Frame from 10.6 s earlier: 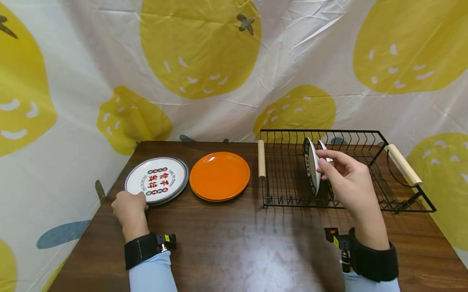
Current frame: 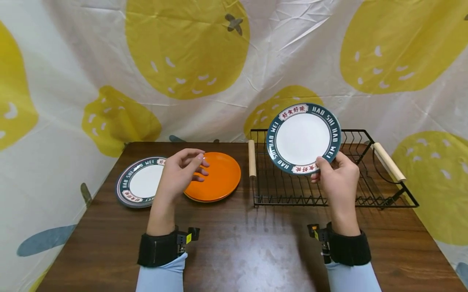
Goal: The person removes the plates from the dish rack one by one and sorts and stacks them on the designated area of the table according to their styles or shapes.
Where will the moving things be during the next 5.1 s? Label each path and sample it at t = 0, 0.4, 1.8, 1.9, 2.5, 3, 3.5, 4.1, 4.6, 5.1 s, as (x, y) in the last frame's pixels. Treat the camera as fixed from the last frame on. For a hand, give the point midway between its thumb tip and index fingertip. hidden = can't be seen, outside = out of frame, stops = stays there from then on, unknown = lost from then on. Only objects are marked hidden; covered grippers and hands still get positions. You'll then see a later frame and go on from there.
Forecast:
small plate with teal lettered rim: (303, 139) (286, 141) (255, 152) (254, 157) (256, 164) (255, 163) (252, 164) (167, 150) (145, 173) (146, 176)
left hand: (203, 154) (205, 152) (219, 152) (218, 153) (220, 154) (219, 154) (216, 153) (143, 157) (127, 180) (126, 183)
right hand: (309, 154) (296, 156) (270, 168) (275, 164) (281, 163) stops

